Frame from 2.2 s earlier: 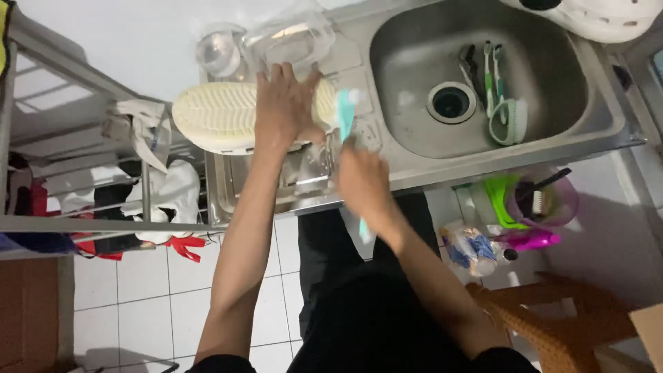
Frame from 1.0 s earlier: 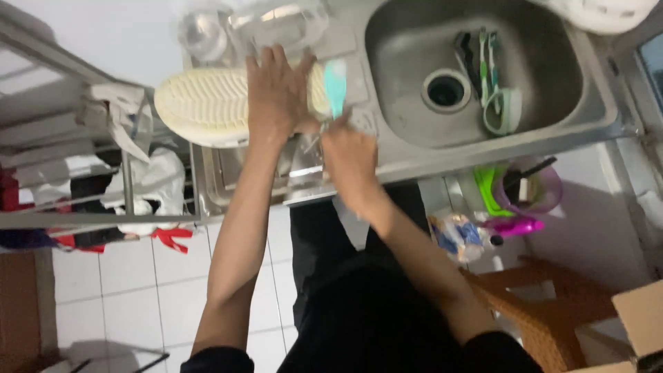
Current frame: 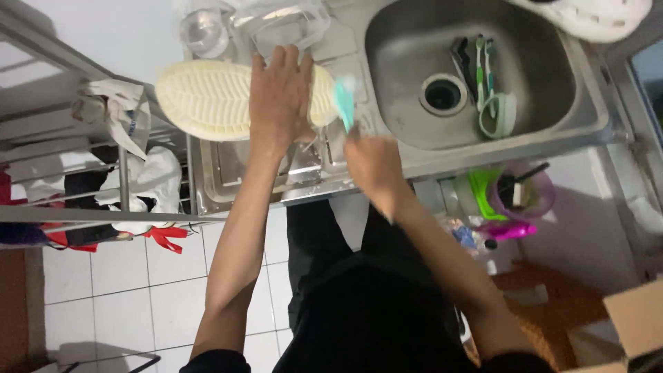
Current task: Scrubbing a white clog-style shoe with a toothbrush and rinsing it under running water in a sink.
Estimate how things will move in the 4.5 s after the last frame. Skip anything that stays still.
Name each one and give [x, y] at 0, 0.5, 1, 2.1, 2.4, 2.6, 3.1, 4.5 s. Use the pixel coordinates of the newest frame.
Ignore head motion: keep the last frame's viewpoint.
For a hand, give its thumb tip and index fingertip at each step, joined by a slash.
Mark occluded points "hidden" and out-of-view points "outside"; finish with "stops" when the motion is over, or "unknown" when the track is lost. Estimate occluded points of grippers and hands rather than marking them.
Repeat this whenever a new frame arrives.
white clog shoe: [245, 100] [242, 102] [241, 97] [260, 138] [260, 127] [254, 118] [259, 111] [274, 110]
teal long-handled brush: [360, 148] [347, 118] [347, 125] [367, 145] [361, 127] [378, 127] [367, 118] [387, 113]
left hand: [315, 137]/[301, 62] [308, 135]/[306, 62] [302, 139]/[305, 63] [317, 153]/[298, 80] [317, 134]/[306, 72] [332, 136]/[316, 76] [333, 146]/[309, 92] [351, 134]/[346, 80]
right hand: [343, 137]/[351, 119] [346, 114]/[343, 92] [346, 124]/[345, 102] [361, 133]/[374, 166] [360, 127]/[348, 108] [393, 144]/[363, 109] [343, 115]/[334, 103] [366, 109]/[364, 90]

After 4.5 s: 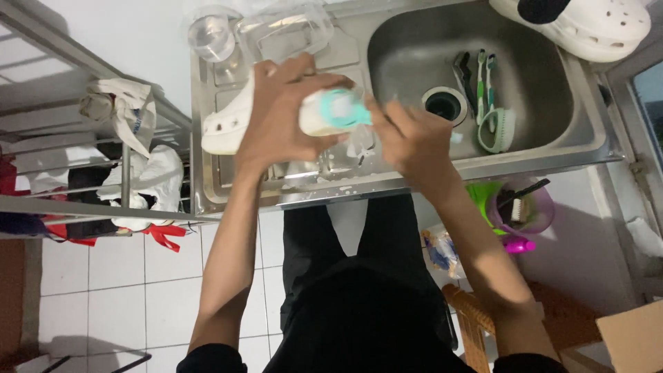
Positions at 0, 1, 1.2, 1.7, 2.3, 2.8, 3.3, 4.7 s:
white clog shoe: [278, 112] [273, 101] [273, 106] [282, 112] [274, 113] [279, 116] [261, 125] [247, 141]
teal long-handled brush: [388, 120] [398, 120] [385, 120] [381, 129] [378, 139] [355, 138] [337, 154] [336, 158]
left hand: [351, 138]/[349, 86] [319, 118]/[307, 58] [335, 124]/[327, 65] [345, 106]/[334, 49] [337, 114]/[321, 67] [324, 139]/[293, 80] [298, 171]/[251, 121] [285, 178]/[244, 130]
right hand: [367, 115]/[366, 97] [394, 110]/[375, 99] [366, 112]/[359, 91] [384, 142]/[376, 114] [379, 150]/[374, 118] [349, 140]/[350, 116] [335, 157]/[327, 137] [343, 169]/[334, 146]

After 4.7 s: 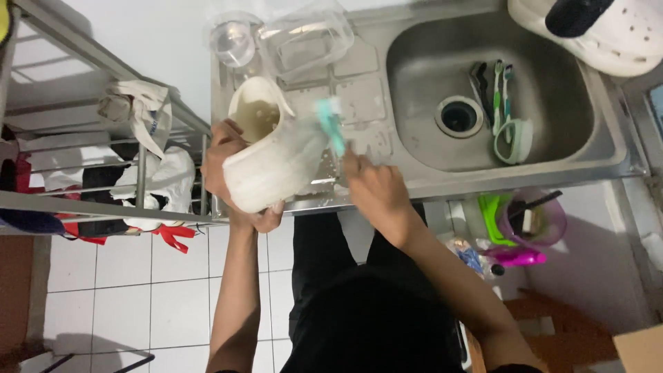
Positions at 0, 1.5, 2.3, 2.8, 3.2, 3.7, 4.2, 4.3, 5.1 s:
white clog shoe: [271, 149] [323, 124] [307, 131] [312, 125] [311, 129] [308, 127] [308, 130] [310, 132] [295, 122]
teal long-handled brush: [352, 166] [416, 185] [424, 182] [399, 189] [413, 159] [427, 165] [414, 165] [401, 143] [391, 168]
left hand: [307, 187]/[269, 139] [388, 126]/[384, 95] [366, 153]/[373, 135] [368, 136]/[379, 128] [378, 165]/[381, 128] [392, 151]/[359, 95] [386, 161]/[348, 100] [385, 168]/[347, 97] [338, 96]/[335, 96]
right hand: [358, 177]/[351, 154] [408, 186]/[408, 151] [419, 177]/[412, 154] [399, 191]/[409, 165] [413, 174]/[418, 144] [438, 180]/[423, 158] [428, 181]/[410, 155] [412, 148]/[400, 138] [397, 176]/[388, 150]

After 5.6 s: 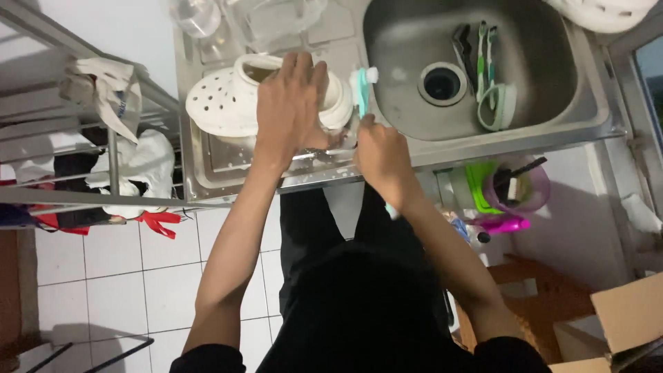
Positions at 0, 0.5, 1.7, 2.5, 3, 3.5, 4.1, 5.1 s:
white clog shoe: [267, 98] [270, 94] [308, 105] [305, 103] [305, 102] [305, 103] [300, 97] [301, 96]
teal long-handled brush: [374, 142] [367, 129] [368, 124] [377, 121] [370, 119] [360, 115] [351, 167] [355, 169]
left hand: [328, 126]/[310, 85] [327, 97]/[312, 54] [316, 136]/[281, 58] [313, 129]/[284, 54] [312, 130]/[284, 55] [320, 130]/[276, 63] [318, 114]/[271, 64] [310, 124]/[274, 59]
right hand: [374, 141]/[370, 115] [365, 128]/[365, 107] [360, 120]/[363, 120] [365, 131]/[368, 127] [364, 119]/[365, 106] [358, 116]/[365, 89] [342, 169]/[345, 159] [349, 166]/[349, 143]

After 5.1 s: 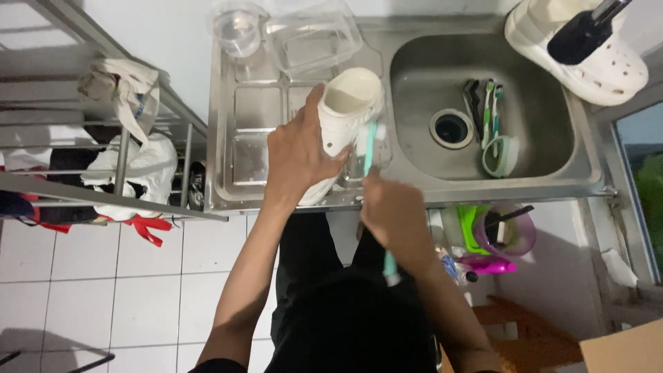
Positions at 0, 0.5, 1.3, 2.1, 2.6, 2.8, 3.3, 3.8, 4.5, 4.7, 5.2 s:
white clog shoe: [342, 124] [343, 128] [338, 136] [337, 138] [334, 137] [334, 139] [334, 138] [337, 137] [363, 136] stops
teal long-handled brush: [377, 197] [399, 165] [406, 133] [394, 149] [396, 142] [413, 141] [410, 141] [425, 121] [471, 106] [442, 112] [459, 109]
left hand: [346, 151]/[323, 88] [351, 160]/[325, 89] [323, 167]/[339, 97] [323, 165]/[341, 104] [321, 164]/[339, 108] [325, 166]/[338, 108] [348, 167]/[343, 112] [357, 163]/[348, 110] [367, 162]/[376, 100] stops
right hand: [372, 193]/[373, 173] [392, 160]/[391, 145] [428, 147]/[435, 133] [439, 171]/[451, 142] [436, 122]/[393, 141] [453, 123]/[431, 144] [446, 118]/[427, 157] [485, 93]/[466, 106] [521, 82]/[509, 114] [472, 86]/[468, 118] [495, 85]/[489, 111]

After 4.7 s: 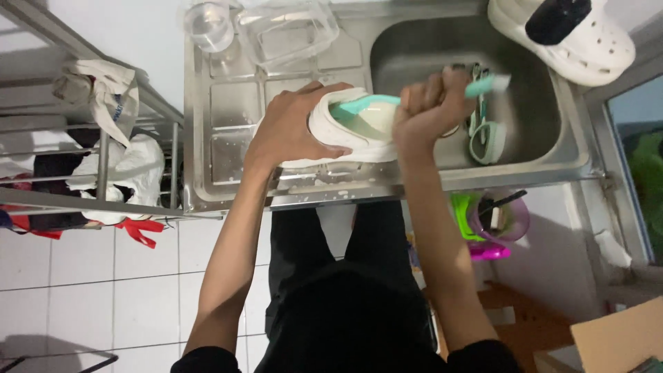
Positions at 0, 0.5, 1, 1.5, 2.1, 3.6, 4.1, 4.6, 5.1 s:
white clog shoe: [338, 127] [337, 127] [335, 127] [340, 125] [345, 125] [340, 126] [350, 127] stops
teal long-handled brush: [420, 99] [437, 95] [459, 97] [463, 98] [485, 111] [444, 120] [442, 109] [452, 107] [423, 102]
left hand: [346, 155]/[352, 89] [345, 152]/[350, 87] [345, 153]/[345, 89] [349, 154]/[349, 91] [353, 153]/[344, 87] [350, 157]/[347, 102] [357, 158]/[358, 101] [361, 158]/[357, 102] [361, 159]/[358, 107]
right hand: [448, 71]/[447, 104] [473, 68]/[468, 96] [527, 70]/[493, 86] [508, 66]/[520, 56] [480, 105]/[480, 90] [450, 86]/[446, 122] [445, 82]/[445, 114] [447, 95]/[455, 111] [400, 83]/[406, 106]

